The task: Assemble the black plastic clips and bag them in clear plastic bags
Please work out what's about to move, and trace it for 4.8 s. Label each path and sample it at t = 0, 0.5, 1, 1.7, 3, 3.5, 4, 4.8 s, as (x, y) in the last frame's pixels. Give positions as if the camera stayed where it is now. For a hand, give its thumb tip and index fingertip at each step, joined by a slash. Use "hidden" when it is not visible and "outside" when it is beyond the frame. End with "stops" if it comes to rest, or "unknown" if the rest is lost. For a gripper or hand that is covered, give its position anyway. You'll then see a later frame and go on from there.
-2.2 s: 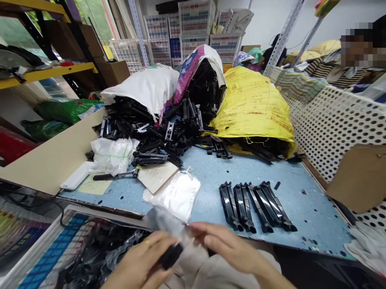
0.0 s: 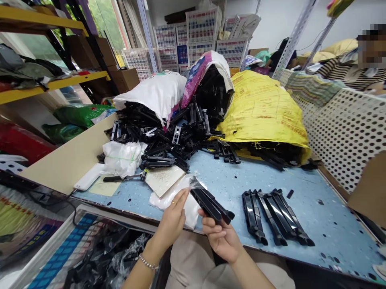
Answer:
black plastic clip set: (211, 206) (202, 216) (148, 248) hidden hidden hidden hidden hidden
black plastic clip set: (254, 216) (254, 216) (242, 219) (217, 183) (204, 212) (198, 203) (138, 248) hidden
black plastic clip set: (273, 217) (273, 217) (273, 217) (273, 217) (273, 217) (273, 217) (271, 217) (233, 194)
clear plastic bag: (188, 193) (197, 202) (148, 248) hidden hidden hidden hidden hidden
clear plastic bag: hidden hidden hidden (189, 197) (190, 191) (197, 198) (137, 248) hidden
left hand: (181, 210)/(189, 190) (206, 249)/(217, 223) (142, 245)/(146, 244) (188, 195)/(188, 201) (180, 200)/(190, 185) (201, 238)/(214, 219) (137, 245)/(141, 243) (186, 196)/(185, 204)
right hand: (216, 217)/(202, 212) (204, 227)/(199, 222) (242, 202)/(236, 205) (218, 192)/(213, 193) (214, 221)/(201, 225) (198, 220)/(196, 218) (280, 222)/(277, 215) (235, 203)/(230, 202)

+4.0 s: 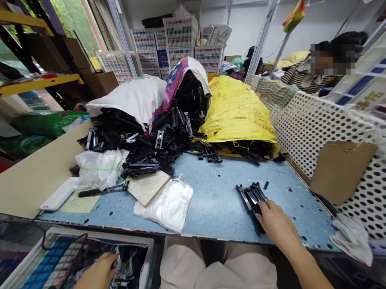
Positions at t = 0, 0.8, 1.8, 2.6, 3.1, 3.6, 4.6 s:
black plastic clip set: (251, 209) (215, 192) (188, 179) (193, 188) (179, 210) hidden hidden
black plastic clip set: (261, 197) (261, 197) (261, 197) (261, 197) (261, 197) (259, 195) (201, 188)
left hand: (121, 262)/(127, 258) (173, 201)/(172, 209) (175, 201)/(170, 207) (163, 205)/(172, 195) (182, 238)/(195, 212) unknown
right hand: (259, 213)/(257, 206) (218, 201)/(215, 200) (191, 188)/(190, 192) (196, 200)/(191, 203) (183, 218)/(181, 221) (255, 198)/(255, 190) (206, 195)/(202, 198)

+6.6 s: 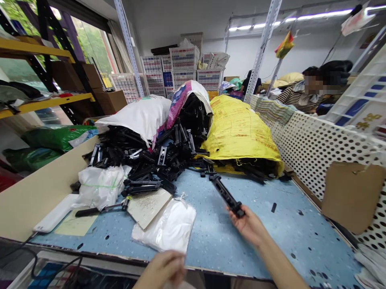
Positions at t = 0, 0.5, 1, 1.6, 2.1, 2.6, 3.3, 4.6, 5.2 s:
black plastic clip set: (227, 196) (230, 246) (208, 226) (216, 235) (208, 227) (209, 222) (224, 215) (240, 231) (240, 231)
black plastic clip set: hidden hidden hidden hidden hidden hidden (227, 245) (217, 237) (221, 238)
left hand: (189, 247)/(193, 243) (234, 233)/(233, 224) (207, 207)/(211, 212) (220, 211)/(221, 220) (214, 211)/(209, 208) (214, 213)/(210, 208) (215, 201)/(224, 198) (210, 224)/(203, 211) (212, 227)/(204, 213)
right hand: (234, 207)/(228, 207) (235, 213)/(233, 217) (220, 252)/(217, 246) (222, 265)/(224, 254) (221, 258)/(218, 249) (223, 222)/(225, 230) (233, 214)/(220, 218) (250, 171)/(246, 165) (253, 167)/(253, 161)

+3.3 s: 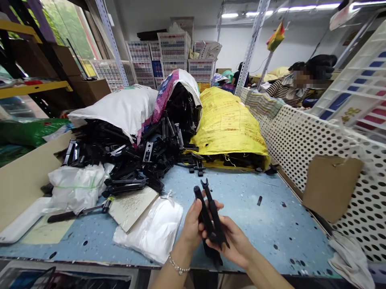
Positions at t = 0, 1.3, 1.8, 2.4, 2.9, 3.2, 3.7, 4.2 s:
black plastic clip set: (209, 215) (250, 229) stops
black plastic clip set: (210, 248) (204, 236) (207, 237) (235, 238) stops
black plastic clip set: hidden hidden hidden (243, 184) (216, 231) (192, 224) (193, 235) (218, 229)
black plastic clip set: hidden hidden hidden hidden (239, 179) (239, 179) (237, 177) (216, 221)
left hand: (200, 201)/(211, 196) (197, 222)/(190, 209) (198, 225)/(191, 211) (216, 214)/(212, 203) (223, 218)/(220, 219) (197, 203)/(198, 201) (188, 218)/(185, 210) (218, 216)/(218, 205)
right hand: (219, 212)/(206, 217) (238, 166)/(234, 160) (241, 162)/(241, 156) (254, 197)/(246, 196) (219, 204)/(219, 210) (207, 246)/(204, 242) (240, 178)/(238, 176) (230, 225)/(221, 232)

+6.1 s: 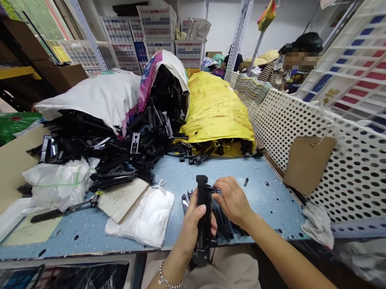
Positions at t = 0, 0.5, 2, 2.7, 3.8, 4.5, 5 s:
black plastic clip set: (186, 202) (186, 202) (186, 202) (186, 202) (186, 202) (186, 202) (191, 223)
black plastic clip set: (203, 218) (177, 208) (179, 214) (175, 198) (167, 195) (152, 233) hidden
clear plastic bag: hidden hidden hidden (153, 214) (150, 213) (148, 226) hidden
left hand: (204, 204)/(204, 189) (181, 202)/(181, 192) (177, 214)/(165, 202) (156, 215)/(152, 222) (142, 219)/(151, 213) (150, 281)/(170, 247) unknown
right hand: (217, 196)/(215, 189) (188, 237)/(189, 235) (192, 235)/(190, 205) (179, 210)/(175, 208) (172, 208)/(168, 208) (155, 271)/(150, 245) (194, 201)/(186, 207)

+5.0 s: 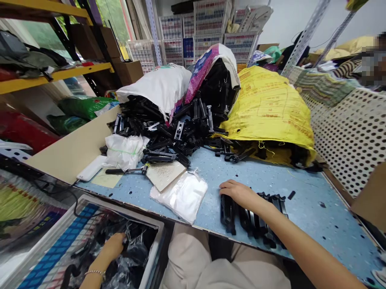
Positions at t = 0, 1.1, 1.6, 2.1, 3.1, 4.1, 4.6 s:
black plastic clip set: (246, 218) (246, 218) (246, 218) (248, 216) (203, 184) (206, 211) (198, 208)
black plastic clip set: (227, 212) (209, 189) (201, 197) (138, 249) hidden hidden hidden
clear plastic bag: hidden (187, 191) (198, 192) (137, 249) hidden hidden hidden
clear plastic bag: hidden hidden hidden hidden (186, 193) (189, 191) (195, 201)
right hand: (229, 194)/(220, 197) (208, 200)/(203, 201) (202, 209)/(201, 213) (245, 201)/(230, 196) (203, 194)/(197, 196) (209, 217)/(198, 222) (199, 225)/(195, 220)

